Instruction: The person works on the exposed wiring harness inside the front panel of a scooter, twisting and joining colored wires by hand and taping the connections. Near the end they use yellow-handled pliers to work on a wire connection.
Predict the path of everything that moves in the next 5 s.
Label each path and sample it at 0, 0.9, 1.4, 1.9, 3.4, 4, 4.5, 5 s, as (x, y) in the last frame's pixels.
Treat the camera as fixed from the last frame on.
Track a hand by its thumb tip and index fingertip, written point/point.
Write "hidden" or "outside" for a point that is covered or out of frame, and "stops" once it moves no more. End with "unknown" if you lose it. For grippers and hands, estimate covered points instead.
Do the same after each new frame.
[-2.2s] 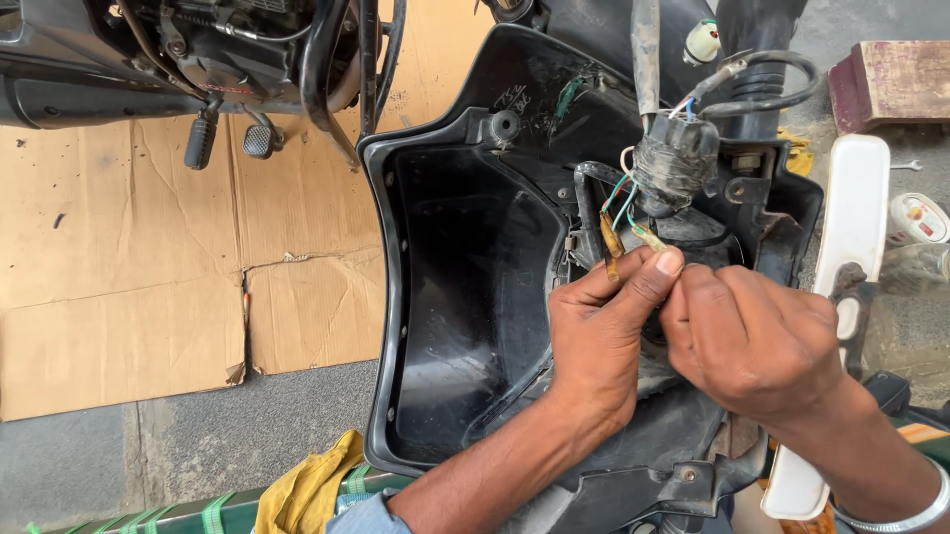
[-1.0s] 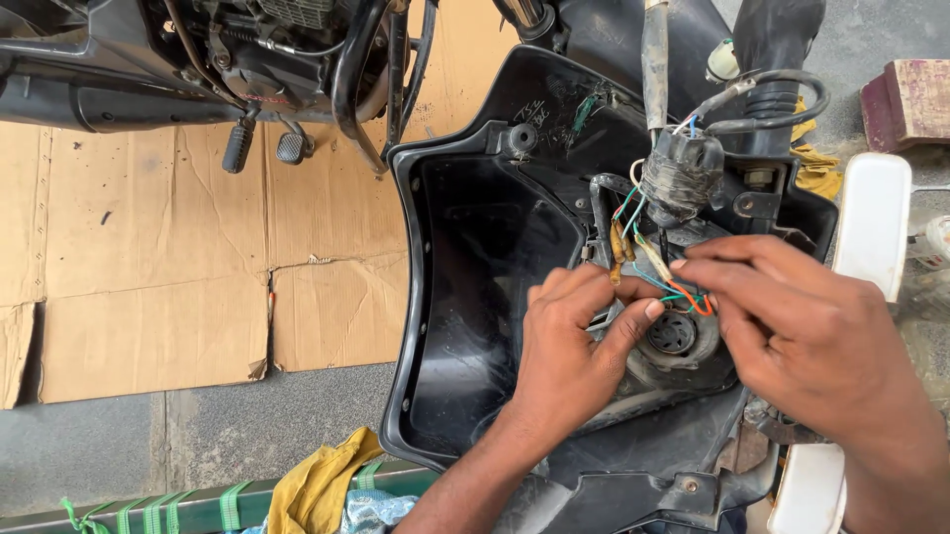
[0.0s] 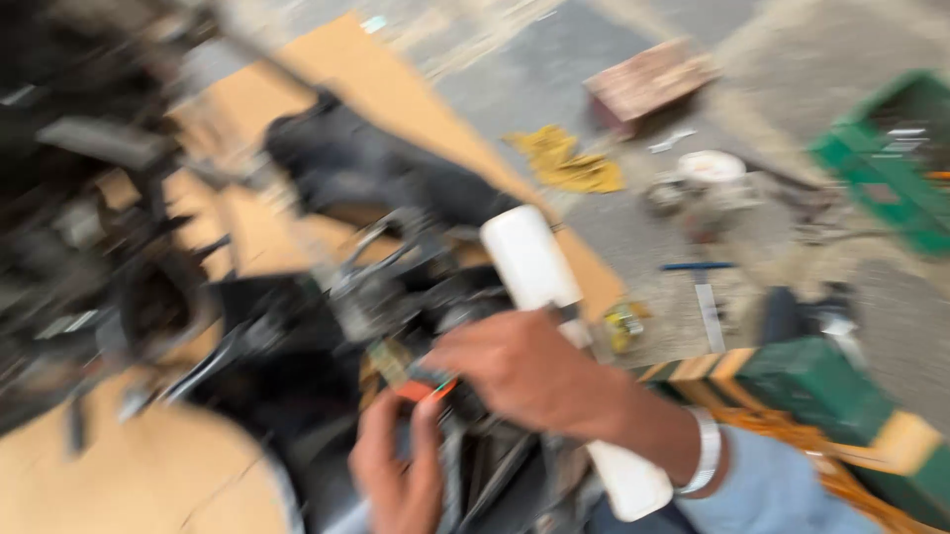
orange and green wire leads: (420, 392) (462, 365) (448, 357) (435, 349) (441, 408) (488, 361) (433, 418) (424, 413)
left hand: (425, 402)/(417, 391) (455, 400)/(450, 387) unknown
right hand: (462, 372)/(434, 360) (478, 360)/(461, 342) unknown

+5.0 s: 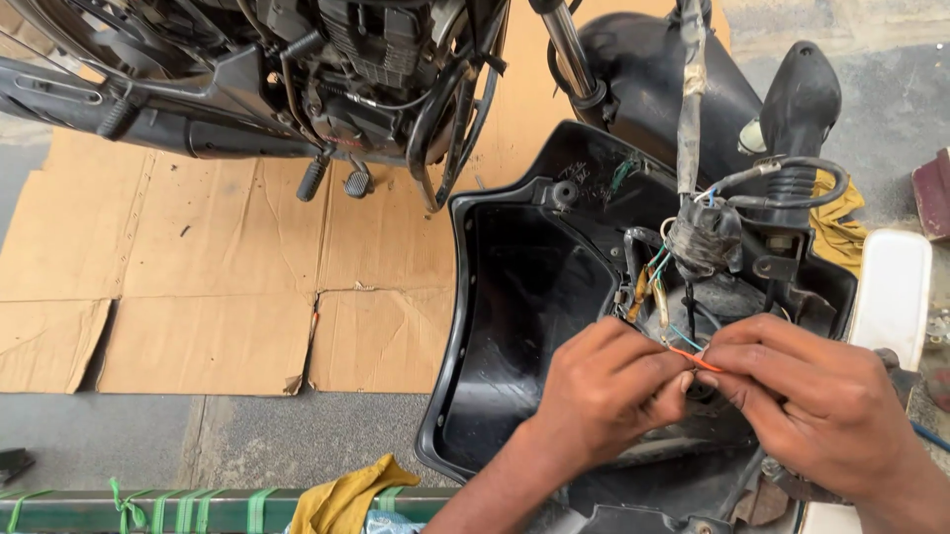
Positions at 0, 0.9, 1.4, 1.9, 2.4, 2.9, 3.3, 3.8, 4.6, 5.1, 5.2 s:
orange and green wire leads: (698, 360) (695, 371) (693, 378) (691, 380) (697, 378) (694, 375) (686, 371) (692, 371) (671, 362) (665, 357) (659, 357)
left hand: (680, 378)/(679, 363) (655, 380)/(655, 366) (664, 390)/(667, 372) (676, 391)/(683, 378) (684, 381)/(688, 373) (691, 393)/(685, 368) (678, 379)/(668, 373) (667, 383)/(664, 370) (662, 391)/(654, 388) (653, 381)/(645, 388) (657, 382)/(647, 392)
right hand: (715, 382)/(713, 362) (709, 387)/(707, 366) (707, 394)/(703, 373) (710, 399)/(704, 380) (708, 393)/(700, 374) (721, 391)/(712, 371) (723, 389)/(717, 372) (730, 388)/(718, 374) (710, 378)/(710, 350) (713, 376)/(705, 343) (702, 388)/(696, 356)

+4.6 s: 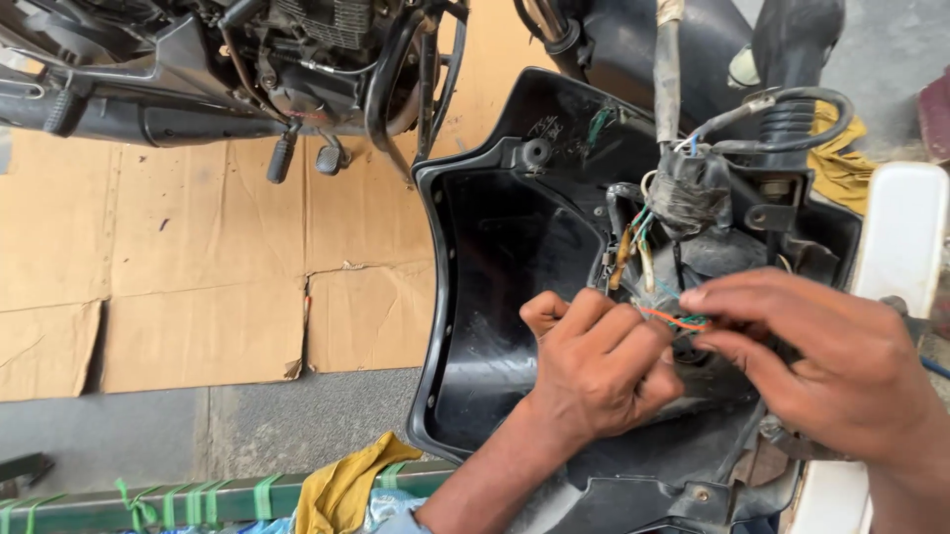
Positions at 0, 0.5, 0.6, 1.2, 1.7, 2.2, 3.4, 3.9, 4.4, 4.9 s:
orange and green wire leads: (671, 317) (663, 313) (657, 313) (675, 346) (679, 334) (692, 326) (676, 334) (697, 336) (683, 324) (691, 332)
left hand: (662, 350)/(653, 347) (652, 339)/(644, 348) (656, 340)/(646, 352) (650, 362)/(643, 366) (668, 347)/(667, 339) (670, 332)/(655, 327) (655, 344)/(649, 339) (608, 327)/(604, 314) (648, 337)/(642, 321) (659, 343)/(655, 328)
right hand: (714, 330)/(712, 301) (716, 329)/(706, 294) (705, 342)/(697, 309) (711, 354)/(708, 334) (709, 342)/(705, 326) (713, 329)/(712, 310) (696, 344)/(690, 322) (701, 339)/(704, 323) (700, 334)/(700, 314) (701, 344)/(695, 319)

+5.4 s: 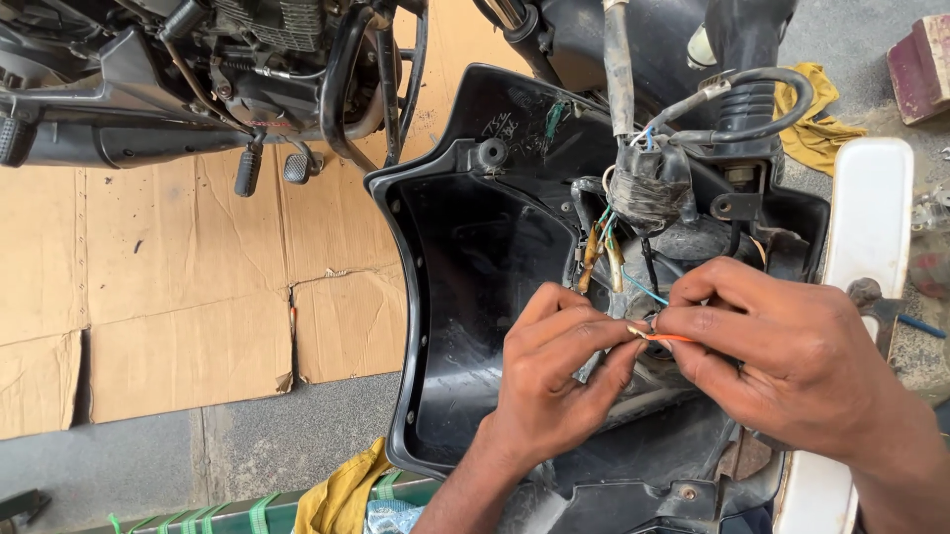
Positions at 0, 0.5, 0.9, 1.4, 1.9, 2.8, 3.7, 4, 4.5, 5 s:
orange and green wire leads: (667, 338) (682, 335) (698, 329) (682, 320) (695, 294) (662, 336) (706, 348) (703, 327) (690, 336) (674, 351)
left hand: (640, 345)/(639, 330) (652, 344)/(647, 331) (655, 345)/(646, 332) (657, 355)/(642, 342) (613, 346)/(615, 334) (651, 358)/(641, 354) (639, 355)/(621, 366) (645, 355)/(619, 367) (628, 353)/(618, 358) (593, 298)/(584, 269)
right hand: (679, 347)/(664, 314) (695, 342)/(677, 314) (688, 343)/(684, 315) (691, 332)/(691, 313) (725, 302)/(711, 279) (698, 344)/(691, 320) (720, 383)/(724, 355) (738, 329)/(733, 311) (732, 361)/(722, 340) (711, 359)/(705, 334)

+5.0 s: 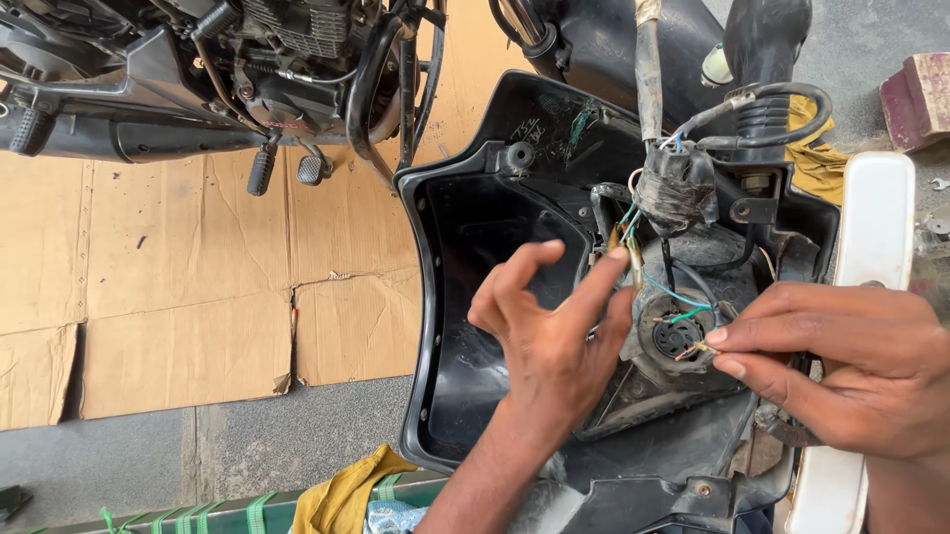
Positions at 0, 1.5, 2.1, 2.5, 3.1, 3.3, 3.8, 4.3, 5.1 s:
orange and green wire leads: (695, 346) (729, 273) (728, 268) (729, 269) hidden hidden hidden hidden hidden
wire with yellowed connector sleeve: (615, 242) (719, 264) (724, 262) (721, 262) hidden hidden hidden hidden hidden
left hand: (619, 291)/(614, 261) (675, 271)/(714, 238) (678, 272)/(714, 234) (681, 274)/(711, 233) (653, 279)/(687, 231) (630, 274)/(653, 248) (616, 280)/(630, 257) (547, 292)/(577, 259) (573, 287)/(603, 255)
right hand: (731, 354)/(726, 329) (754, 284)/(755, 264) (747, 279)/(752, 263) (743, 281)/(752, 261) (719, 286)/(733, 282) (721, 300)/(732, 278) (715, 318)/(725, 285) (714, 309)/(725, 275) (716, 296)/(734, 285)

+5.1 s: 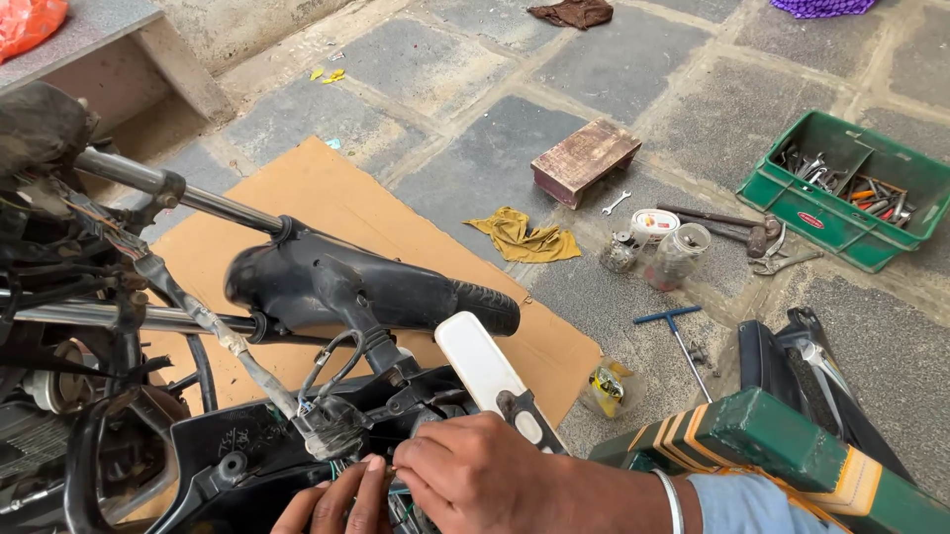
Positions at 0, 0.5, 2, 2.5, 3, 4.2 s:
orange and green wire leads: hidden hidden (401, 467) (418, 457) hidden (390, 485)
left hand: (380, 496)/(378, 457) (382, 493)/(380, 459) (378, 485)/(382, 463) (376, 485)/(375, 477) (385, 488)/(375, 477) (340, 506)/(339, 479)
right hand: (404, 480)/(407, 465) (411, 477)/(413, 464) (416, 459)/(412, 459) (428, 436)/(439, 455) (421, 440)/(432, 454) (400, 481)/(399, 472)

